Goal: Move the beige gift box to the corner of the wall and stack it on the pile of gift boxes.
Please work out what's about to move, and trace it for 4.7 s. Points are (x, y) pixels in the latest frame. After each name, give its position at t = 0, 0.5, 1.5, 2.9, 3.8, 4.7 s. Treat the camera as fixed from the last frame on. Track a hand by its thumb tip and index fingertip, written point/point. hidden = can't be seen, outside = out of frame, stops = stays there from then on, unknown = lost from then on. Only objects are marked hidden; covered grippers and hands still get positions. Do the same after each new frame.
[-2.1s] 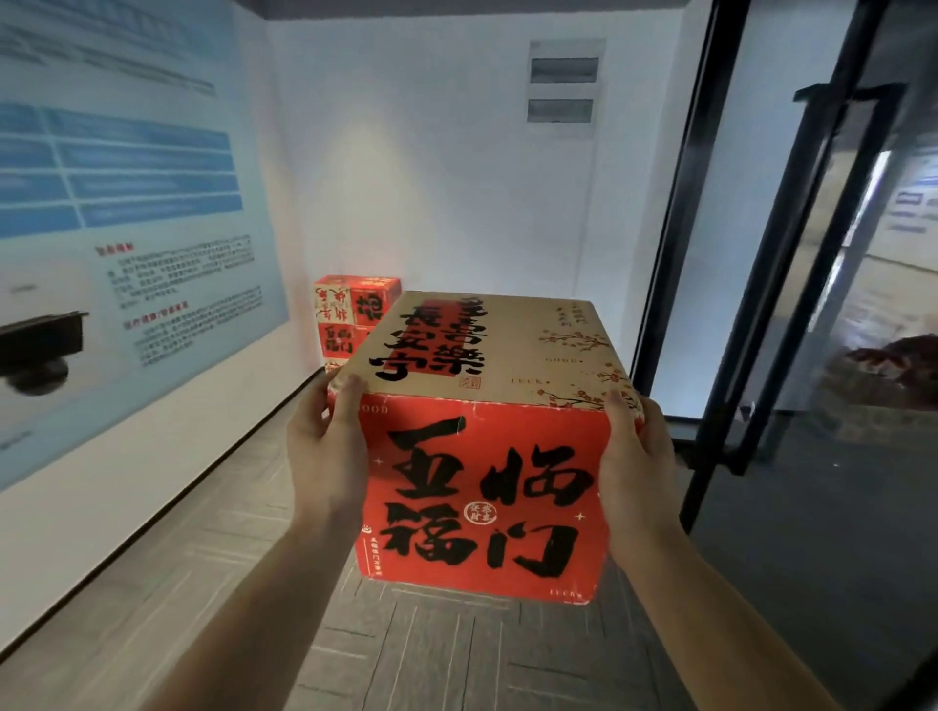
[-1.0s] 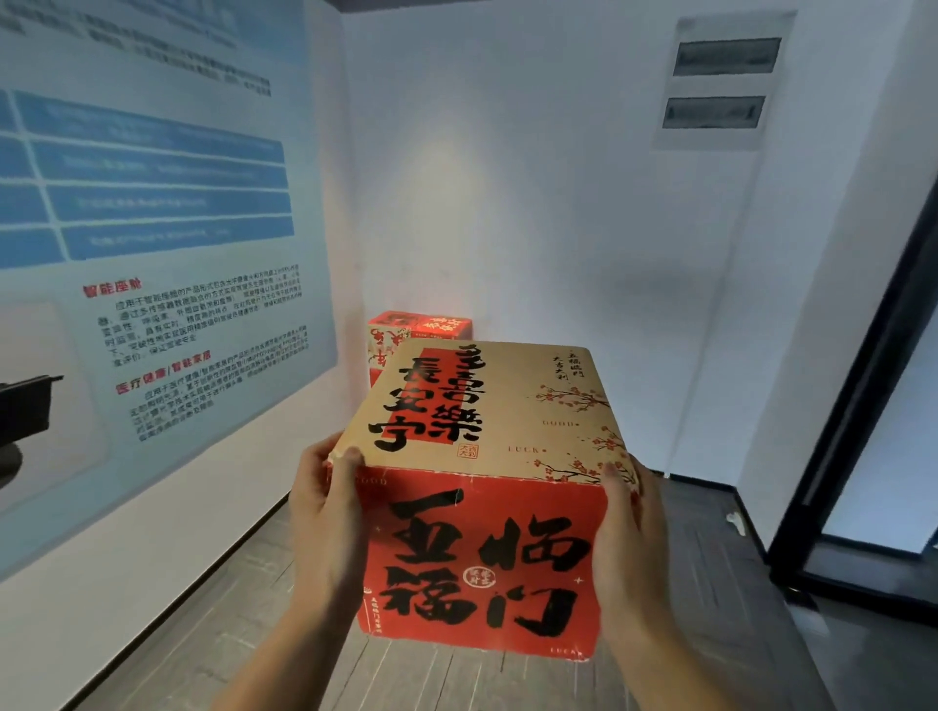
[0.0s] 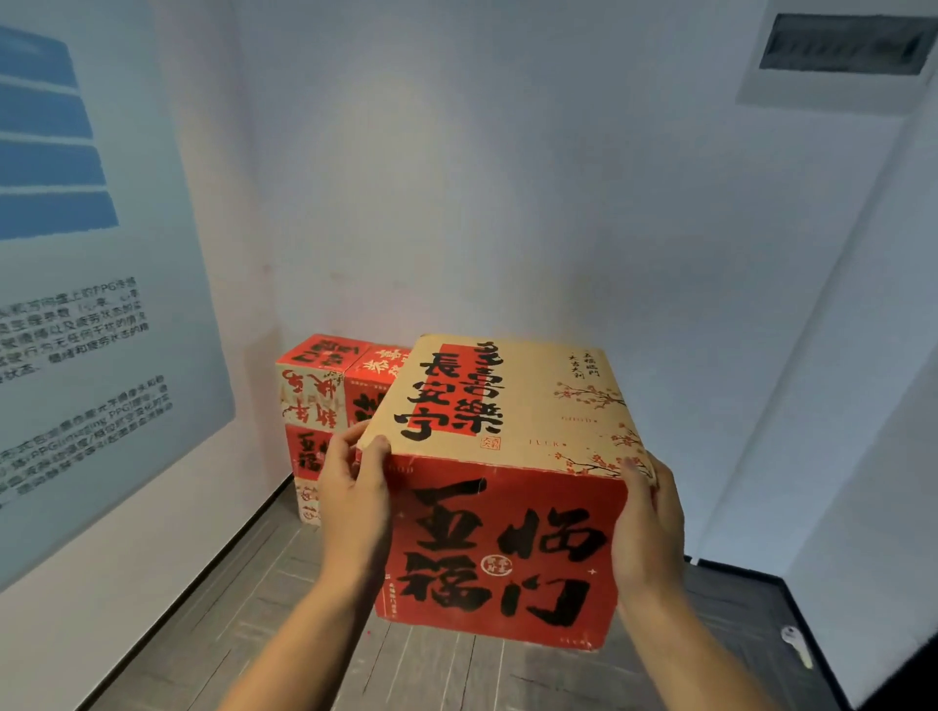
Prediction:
beige and red gift box with black calligraphy: (501, 481) (510, 317) (471, 334) (459, 363) (457, 367) (469, 322)
left hand: (374, 435)/(379, 425) (438, 337)/(438, 333) (436, 366)/(435, 360) (431, 377)/(407, 402) (421, 391)/(426, 396) (423, 330)/(410, 345)
right hand: (637, 459)/(628, 448) (568, 342)/(563, 339) (512, 367)/(510, 363) (497, 392)/(487, 399) (497, 394)/(482, 400) (500, 339)/(500, 347)

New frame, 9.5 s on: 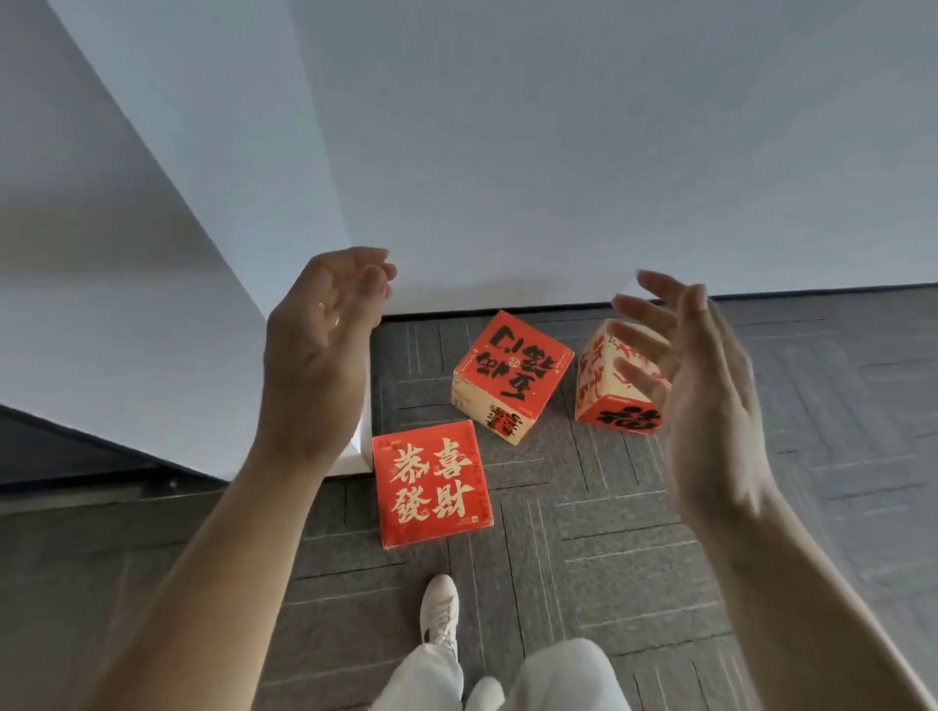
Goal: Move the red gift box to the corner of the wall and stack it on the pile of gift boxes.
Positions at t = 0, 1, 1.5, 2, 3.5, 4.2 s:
red gift box with gold calligraphy: (431, 482) (431, 488) (436, 490) (457, 418) (819, 240) hidden
left hand: (370, 268)/(388, 256) (383, 457)/(388, 458) (387, 467)/(389, 470) (400, 377)/(395, 384) unknown
right hand: (715, 297)/(641, 273) (475, 431)/(474, 434) (474, 444)/(474, 450) (525, 361)/(521, 368) unknown

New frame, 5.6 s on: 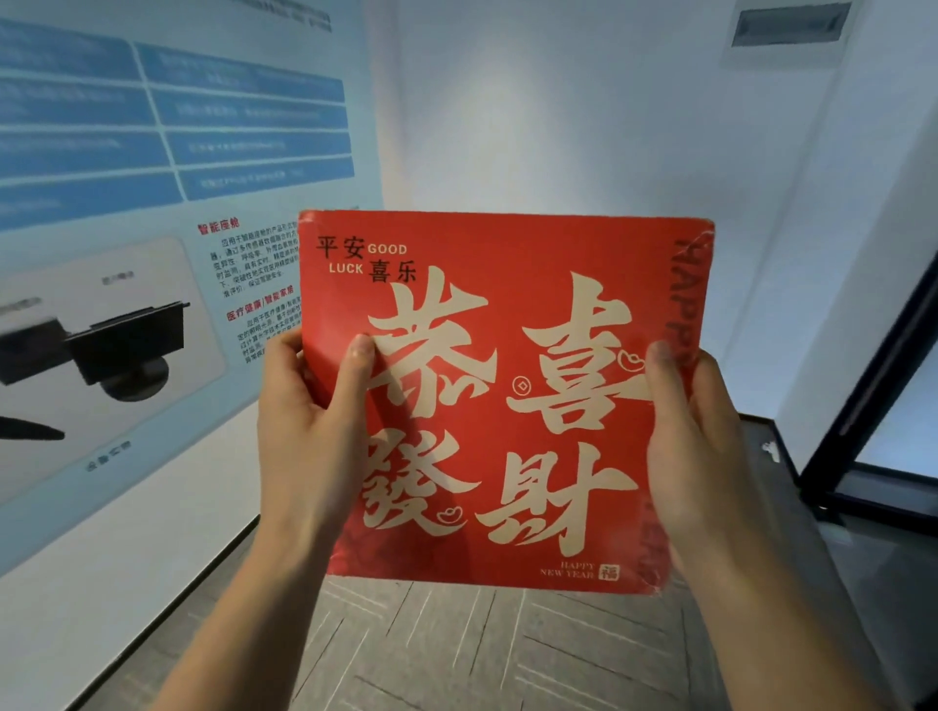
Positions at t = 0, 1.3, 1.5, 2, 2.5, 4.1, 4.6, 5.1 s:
red gift box with gold calligraphy: (501, 402) (456, 201) (453, 203) (455, 187) (462, 185) (453, 219) stops
left hand: (351, 334)/(337, 332) (424, 184)/(417, 187) (425, 188)/(418, 191) (431, 178)/(427, 177) (441, 177)/(437, 178) (428, 220)/(426, 228) unknown
right hand: (680, 354)/(645, 345) (493, 186)/(491, 189) (485, 189)/(484, 192) (481, 176)/(481, 179) (484, 174)/(482, 179) (482, 218)/(479, 229) unknown

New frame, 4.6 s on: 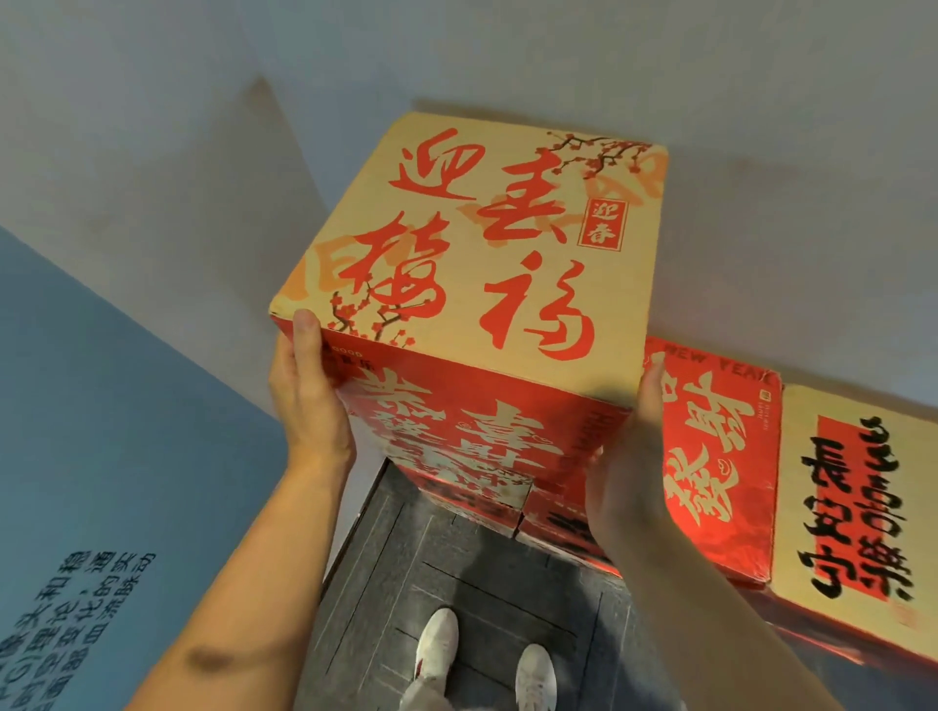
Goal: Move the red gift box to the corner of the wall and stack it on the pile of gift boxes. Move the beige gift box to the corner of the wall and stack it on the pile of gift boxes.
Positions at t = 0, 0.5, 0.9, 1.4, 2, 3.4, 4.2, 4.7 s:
red gift box with gold calligraphy: (478, 309) (460, 291) (469, 291) (462, 285) (446, 283) hidden hidden hidden

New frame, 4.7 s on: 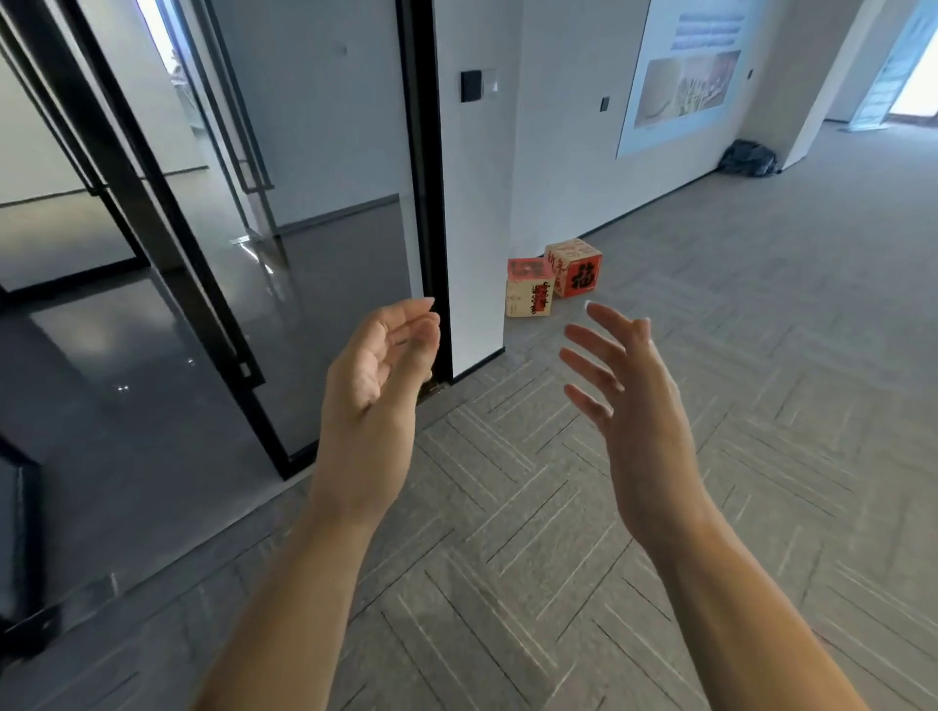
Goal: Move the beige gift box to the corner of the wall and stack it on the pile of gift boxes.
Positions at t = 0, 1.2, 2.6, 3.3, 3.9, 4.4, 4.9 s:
beige and red gift box with black calligraphy: (529, 287) (529, 287) (529, 287) (526, 286) (526, 250) (534, 131) (557, 60)
left hand: (423, 325)/(436, 304) (605, 123)/(603, 127) (541, 152)/(537, 160) (510, 259)/(502, 264) (517, 228)/(516, 230) (528, 109)/(527, 112) (551, 30)/(548, 33)
right hand: (635, 330)/(585, 307) (673, 122)/(660, 130) (576, 139)/(569, 148) (545, 251)/(550, 259) (551, 221)/(553, 229) (567, 104)/(562, 110) (594, 32)/(586, 35)

